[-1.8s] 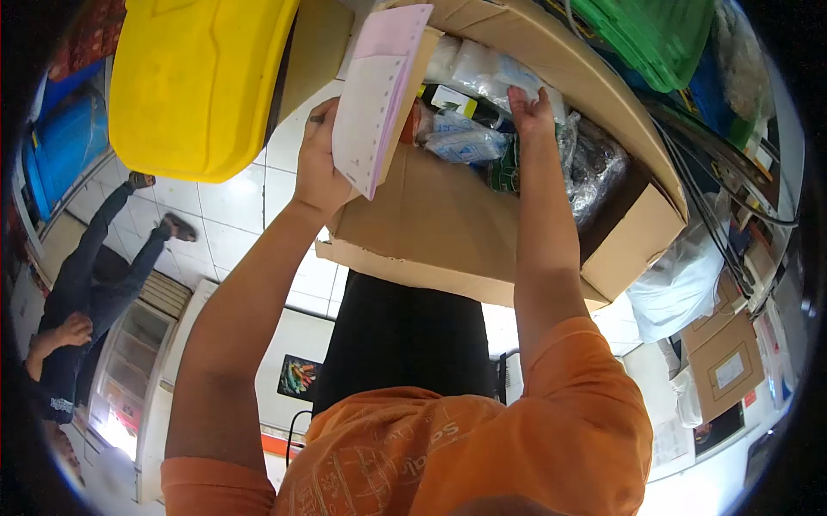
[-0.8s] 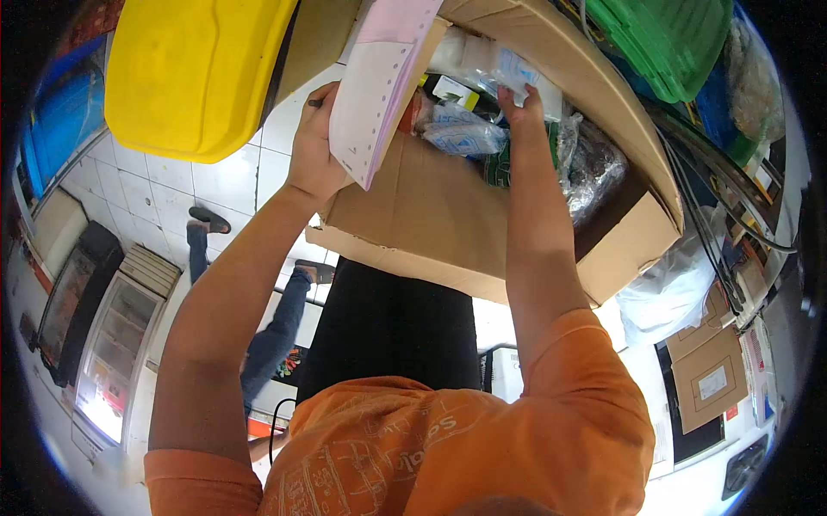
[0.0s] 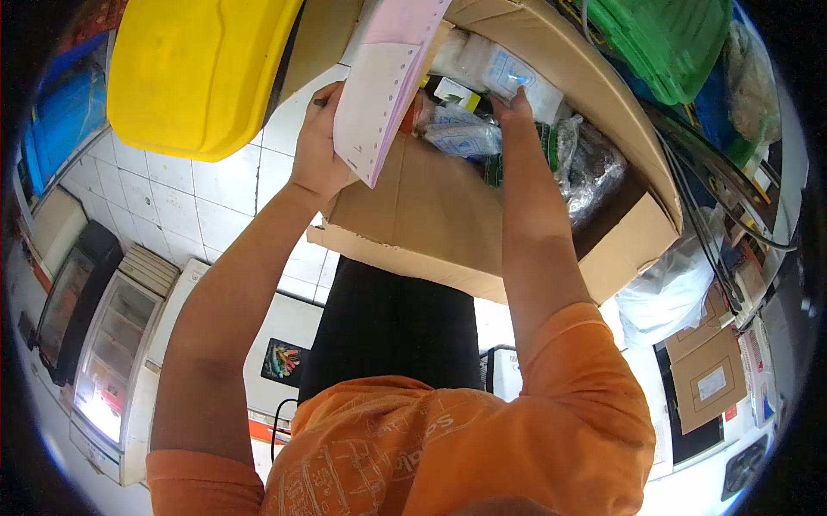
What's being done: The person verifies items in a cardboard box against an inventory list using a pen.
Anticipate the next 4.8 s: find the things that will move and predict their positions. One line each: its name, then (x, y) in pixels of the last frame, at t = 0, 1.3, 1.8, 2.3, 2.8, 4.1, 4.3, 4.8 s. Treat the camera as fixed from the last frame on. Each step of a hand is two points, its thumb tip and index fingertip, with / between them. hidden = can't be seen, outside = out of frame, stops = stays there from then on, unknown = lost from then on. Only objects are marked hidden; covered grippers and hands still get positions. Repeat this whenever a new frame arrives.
printed inventory list with pink copies: (382, 80) hidden outside outside outside outside stops
black pen: (319, 102) hidden hidden outside outside outside stops
right hand: (524, 85)/(510, 80) outside outside outside outside outside stops

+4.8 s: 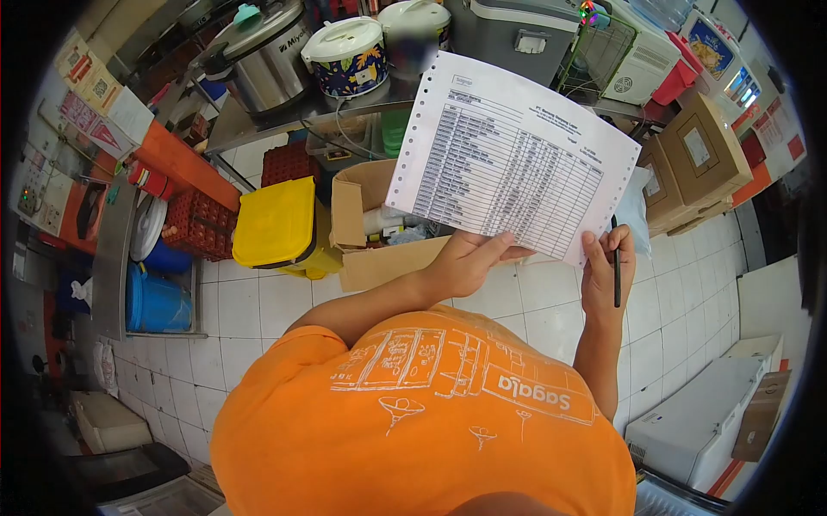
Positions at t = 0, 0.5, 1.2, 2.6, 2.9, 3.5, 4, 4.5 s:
printed inventory list with pink copies: (513, 159) (514, 162) (499, 175) (515, 229) (513, 191) (507, 189) stops
black pen: (616, 262) (618, 265) (612, 265) (627, 302) (637, 267) (616, 254) (611, 263) (609, 268)
right hand: (592, 232)/(611, 246) (593, 234)/(613, 249) (592, 237)/(611, 249) (599, 260)/(625, 274) (615, 222)/(637, 234) (587, 229)/(614, 238) (583, 237)/(608, 248) (577, 238)/(606, 252)

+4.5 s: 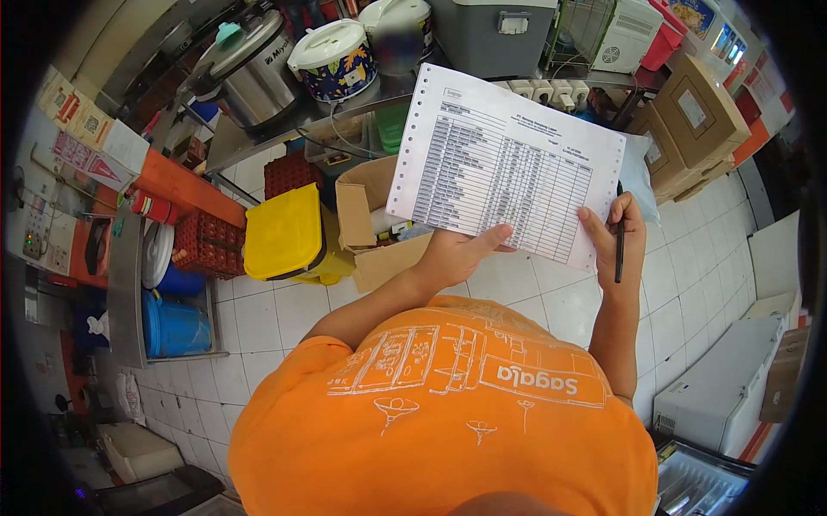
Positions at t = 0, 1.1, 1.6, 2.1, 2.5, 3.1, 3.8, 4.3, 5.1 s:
printed inventory list with pink copies: (507, 165) (535, 169) (538, 166) (503, 166) (375, 141) (251, 130) (245, 139) (250, 138) (251, 136)
black pen: (619, 233) (630, 249) (628, 247) (602, 224) (521, 182) (408, 151) (319, 131) (324, 131) (328, 134)
left hand: (505, 229)/(509, 196) (426, 169)/(433, 138) (453, 180)/(439, 140) (428, 178)/(424, 165) (300, 159)/(304, 154) (232, 149)/(231, 149) (214, 165)/(220, 162) stops
right hand: (584, 208)/(614, 218) (599, 214)/(629, 226) (598, 212)/(627, 224) (576, 200)/(599, 209) (498, 167)/(510, 171) (393, 144)/(400, 147) (293, 134)/(312, 125) (302, 128)/(321, 125) (305, 131)/(324, 128)

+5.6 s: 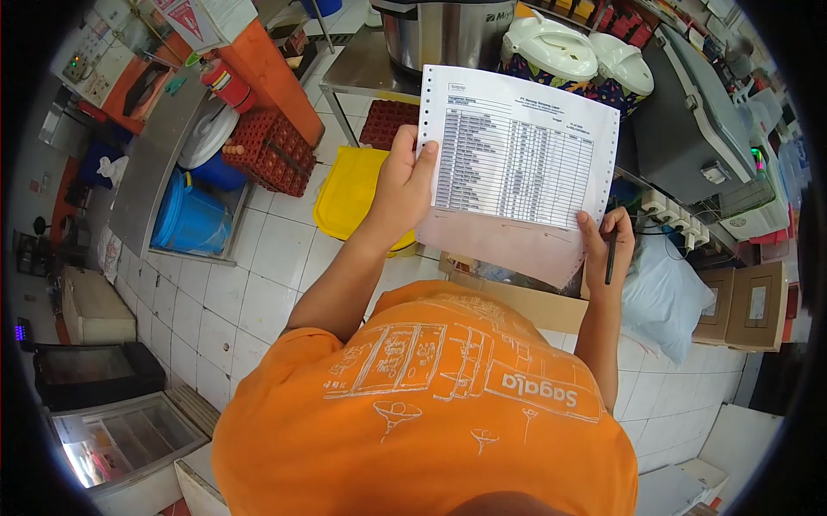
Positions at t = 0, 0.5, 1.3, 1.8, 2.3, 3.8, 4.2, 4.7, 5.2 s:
printed inventory list with pink copies: (519, 157) (519, 160) (516, 159) (519, 161) (518, 162) (592, 177) (614, 182) (686, 264) (693, 346)
black pen: (611, 250) (609, 253) (608, 253) (607, 257) (608, 260) (618, 304) (679, 335) (666, 394) (667, 431)
left hand: (434, 143)/(438, 142) (435, 144)/(440, 139) (434, 143)/(438, 143) (435, 146)/(438, 145) (437, 147)/(440, 146) (526, 218)/(560, 237) (593, 232)/(611, 230) (657, 319)/(669, 318) (672, 379)/(673, 386)
right hand: (583, 213)/(607, 232) (582, 214)/(607, 233) (582, 214)/(605, 234) (583, 218)/(606, 239) (584, 220)/(608, 241) (601, 251)/(626, 282) (677, 330)/(672, 309) (663, 366)/(672, 368) (667, 400)/(673, 409)

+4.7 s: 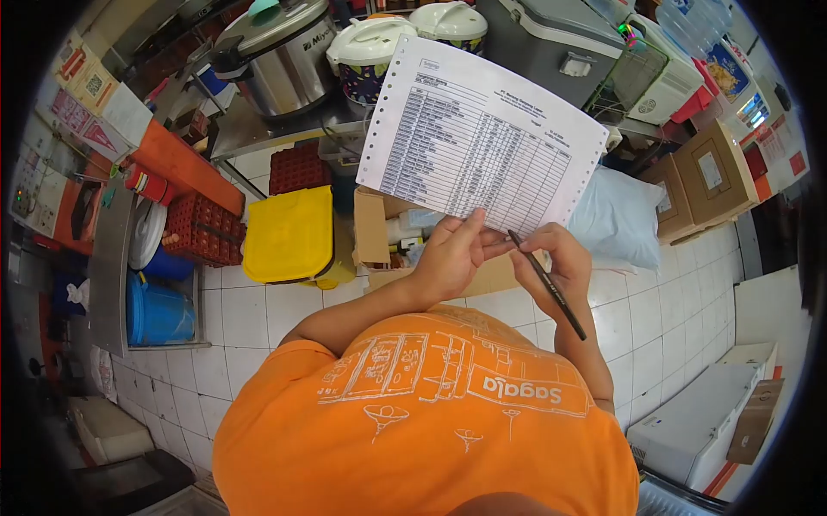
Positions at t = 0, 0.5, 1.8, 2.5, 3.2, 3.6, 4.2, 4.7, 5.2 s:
printed inventory list with pink copies: (481, 139) (572, 220) (595, 243) (552, 212) (365, 133) (319, 128) (310, 124) (312, 121) (316, 118)
black pen: (547, 284) (610, 330) (622, 331) (642, 298) (502, 226) (443, 209) (424, 201) (419, 195) (422, 190)
left hand: (479, 209)/(505, 202) (569, 268)/(579, 277) (589, 281)/(600, 283) (552, 269)/(568, 256) (342, 183)/(346, 156) (295, 171)/(300, 148) (284, 162)/(294, 142) (288, 160)/(297, 140) (292, 155)/(301, 137)
right hand: (520, 254)/(530, 250) (583, 295)/(599, 302) (601, 297)/(615, 305) (622, 263)/(627, 267) (452, 186)/(483, 188) (400, 173)/(427, 173) (386, 163)/(409, 164) (380, 157)/(405, 161) (383, 154)/(408, 156)

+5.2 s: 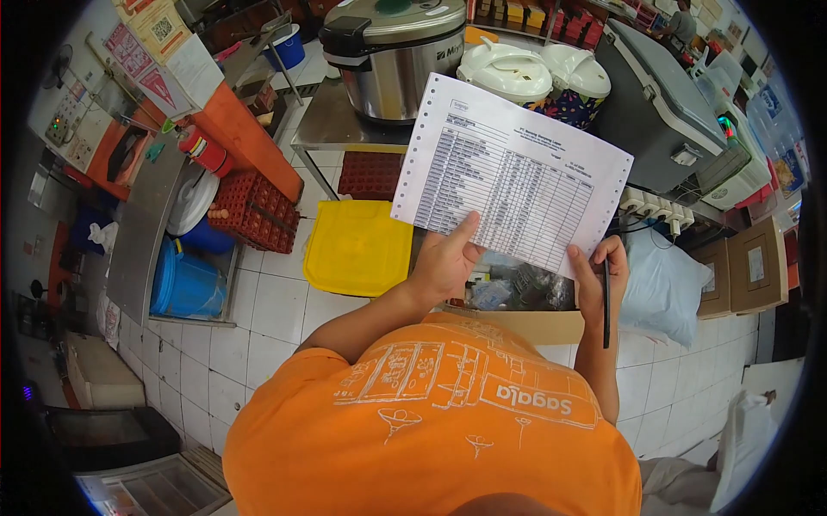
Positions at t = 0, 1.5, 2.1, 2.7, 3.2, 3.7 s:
printed inventory list with pink copies: (510, 178) (531, 173) (720, 312) (722, 389) stops
black pen: (606, 298) (536, 313) (635, 437) (515, 309) (545, 369) (567, 417)
left hand: (473, 213)/(483, 191) (530, 189)/(523, 180) (718, 309)/(714, 306) (731, 369)/(725, 376) (726, 373)/(720, 381) (727, 371)/(724, 374)
right hand: (575, 246)/(599, 258) (538, 325)/(539, 326) (628, 440)/(622, 437) (523, 300)/(523, 296) (538, 228)/(538, 228) (573, 411)/(570, 407)

